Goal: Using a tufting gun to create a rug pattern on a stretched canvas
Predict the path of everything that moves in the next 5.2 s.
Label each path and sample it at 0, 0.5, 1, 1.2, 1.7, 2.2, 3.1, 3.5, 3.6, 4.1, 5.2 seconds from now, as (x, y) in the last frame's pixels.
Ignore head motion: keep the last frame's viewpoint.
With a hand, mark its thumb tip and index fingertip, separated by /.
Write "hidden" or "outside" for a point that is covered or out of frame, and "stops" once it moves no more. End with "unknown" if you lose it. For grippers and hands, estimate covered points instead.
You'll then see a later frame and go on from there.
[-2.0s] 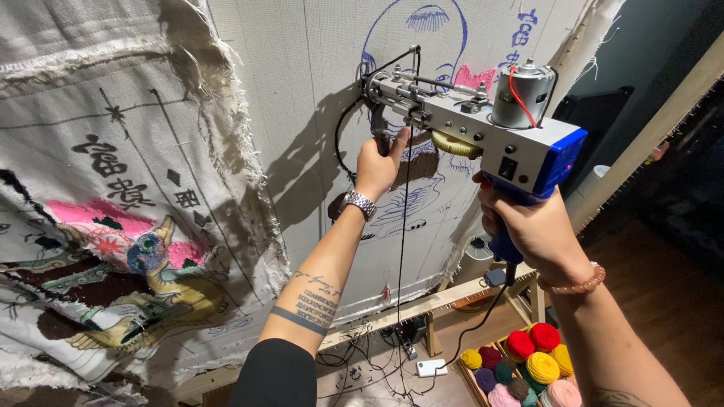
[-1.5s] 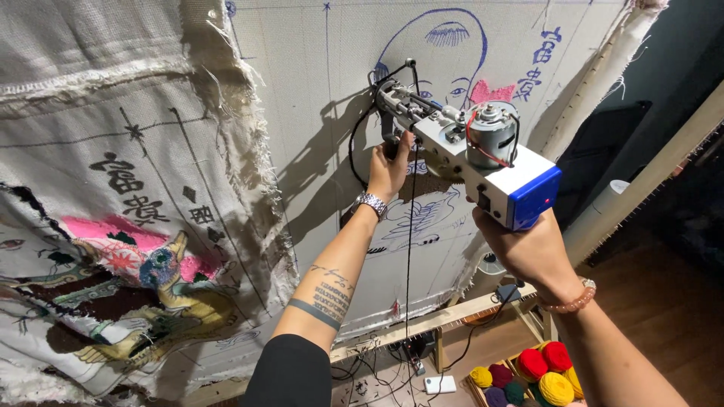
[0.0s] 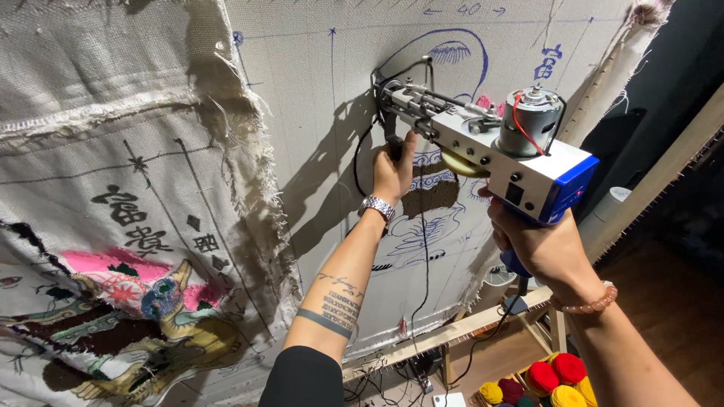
blue and silver tufting gun: (498, 158) (503, 146) (507, 140) (506, 140) (513, 135) (515, 130) (521, 129) (523, 137) (523, 143) (593, 194) (641, 256)
left hand: (417, 139)/(409, 170) (407, 137)/(410, 141) (411, 130)/(407, 159) (411, 129)/(412, 154) (407, 131)/(408, 147) (410, 126)/(408, 149) (414, 119)/(397, 146) (414, 117)/(390, 147) (415, 121)/(390, 152) (471, 171)/(479, 171) (400, 137)/(396, 148)
right hand: (486, 204)/(483, 208) (492, 198)/(489, 193) (499, 201)/(495, 193) (499, 205)/(497, 199) (498, 198)/(500, 213) (495, 194)/(508, 208) (486, 191)/(498, 204) (483, 201)/(499, 215) (486, 208)/(508, 231) (566, 260)/(580, 287) (613, 316)/(609, 334)

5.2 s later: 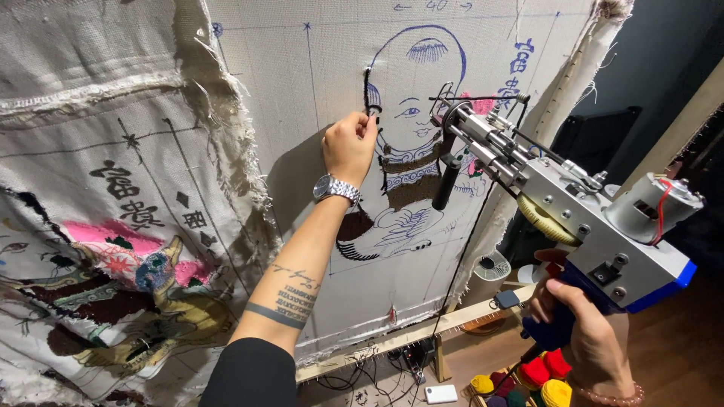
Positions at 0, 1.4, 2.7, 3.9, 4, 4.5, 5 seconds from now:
blue and silver tufting gun: (577, 224) (591, 259) (574, 269) (575, 271) (576, 271) (569, 273) (556, 274)
left hand: (371, 119)/(369, 130) (362, 57)/(352, 74) (365, 67)/(355, 78) (378, 64)/(376, 56) (372, 78)/(374, 72) (388, 49)/(365, 59) (363, 69)/(353, 83)
right hand: (551, 278)/(548, 294) (564, 305)/(564, 336) (551, 317)/(551, 324) (552, 322)/(561, 340) (552, 323)/(561, 337) (548, 325)/(543, 339) (539, 327)/(535, 339)

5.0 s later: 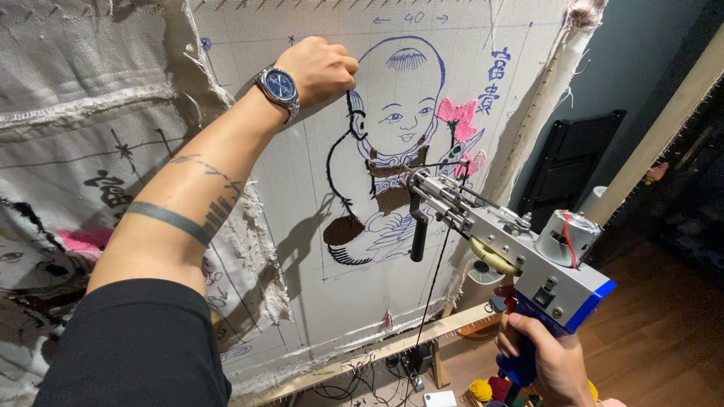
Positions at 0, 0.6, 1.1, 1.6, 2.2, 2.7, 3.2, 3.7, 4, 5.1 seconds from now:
blue and silver tufting gun: (525, 262) (530, 265) (528, 266) (523, 268) (519, 267) (519, 269) (529, 271) (541, 281) (548, 279) (519, 248)
left hand: (341, 75)/(332, 88) (347, 82)/(349, 77) (357, 58)/(346, 58) (343, 74)/(337, 82) (342, 80)/(347, 79) (359, 101)/(346, 90) (353, 84)/(346, 91) (363, 100)/(353, 91) (350, 126)/(348, 123) (427, 225)/(410, 229)
right hand: (510, 314)/(507, 326) (513, 315)/(509, 324) (511, 318)/(509, 332) (508, 320)/(504, 329) (507, 321)/(500, 318) (506, 323)/(500, 318) (515, 326)/(512, 326) (527, 338)/(525, 336) (533, 338)/(530, 341) (521, 302)/(517, 295)

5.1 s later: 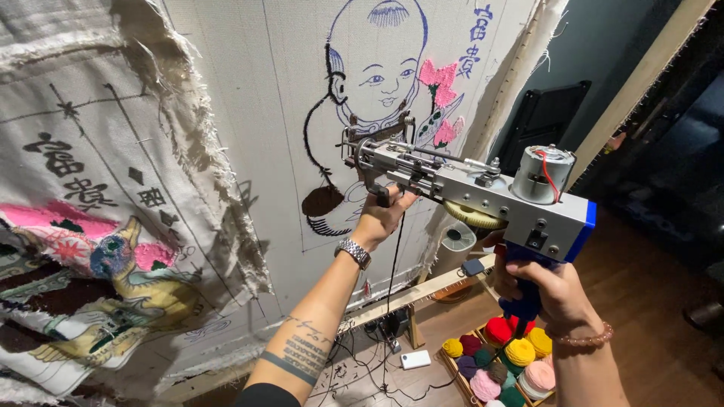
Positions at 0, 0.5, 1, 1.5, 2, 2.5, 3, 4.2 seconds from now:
blue and silver tufting gun: (507, 215) (515, 220) (513, 209) (496, 103) (482, 88) (478, 85) (462, 79) (416, 104)
left hand: (415, 195)/(397, 200) (418, 210)/(412, 218) (412, 208)/(411, 213) (375, 123)/(380, 133) (367, 113)/(370, 127) (365, 110)/(371, 120) (362, 107)/(367, 112) (332, 88)/(340, 101)
right hand: (510, 267)/(505, 260) (518, 275)/(498, 252) (516, 265)/(505, 256) (495, 176)/(478, 168) (478, 161)/(457, 149) (474, 157)/(454, 146) (460, 151)/(449, 143) (389, 156)/(384, 152)

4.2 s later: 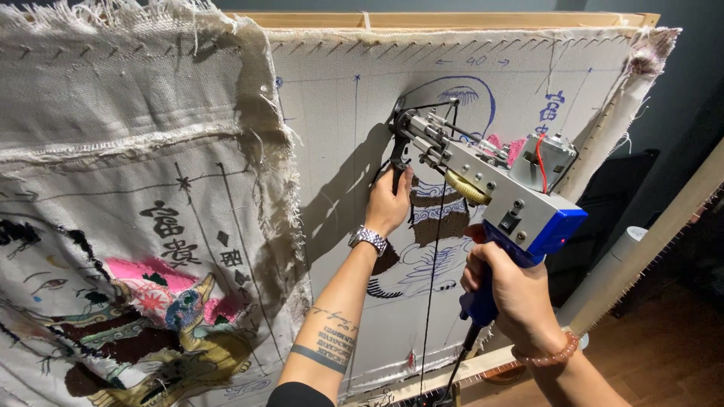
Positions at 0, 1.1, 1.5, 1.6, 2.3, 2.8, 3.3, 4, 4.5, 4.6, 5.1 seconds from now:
blue and silver tufting gun: (496, 192) (505, 180) (512, 176) (513, 175) (517, 172) (528, 165) (534, 167) (540, 164) (551, 162) (551, 160) (557, 158)
left hand: (406, 169)/(411, 179) (407, 160)/(407, 177) (412, 157)/(411, 175) (412, 157)/(412, 176) (415, 153)/(418, 164) (419, 150)/(420, 169) (423, 150)/(421, 166) (417, 147)/(404, 170) (422, 145)/(408, 168) stops
right hand: (472, 247)/(466, 242) (475, 241)/(491, 261) (485, 235)/(478, 230) (485, 235)/(484, 238) (490, 232)/(482, 222) (497, 225)/(491, 217) (504, 226)/(500, 223) (507, 221)/(489, 202) (517, 219)/(502, 203) stops

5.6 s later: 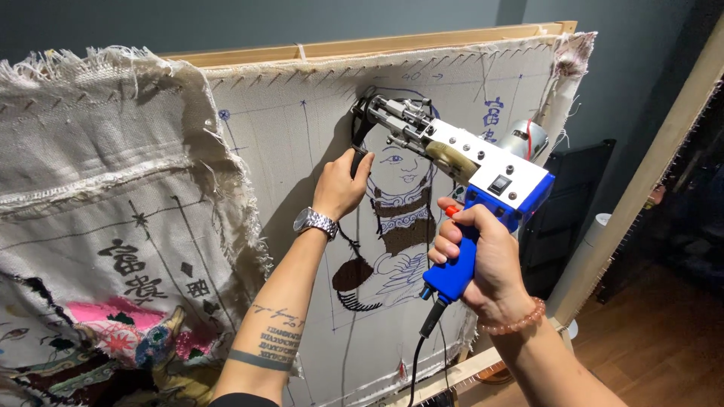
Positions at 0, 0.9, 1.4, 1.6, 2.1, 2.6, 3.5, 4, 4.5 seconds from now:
blue and silver tufting gun: (483, 162) (494, 160) (493, 161) (493, 161) (506, 172) (567, 231) (397, 306) (380, 323) (363, 339)
left hand: (370, 159)/(361, 176) (376, 157)/(360, 176) (375, 155)/(360, 172) (374, 153)/(358, 171) (384, 164)/(367, 183) (436, 201)/(427, 211) (323, 326)/(334, 327) unknown
right hand: (451, 219)/(439, 205) (466, 215)/(453, 202) (467, 215)/(451, 201) (464, 213)/(452, 201) (481, 228)/(461, 209) (545, 298)/(541, 305) (493, 227)/(488, 191) (356, 166)/(365, 113) (381, 208)/(376, 175)

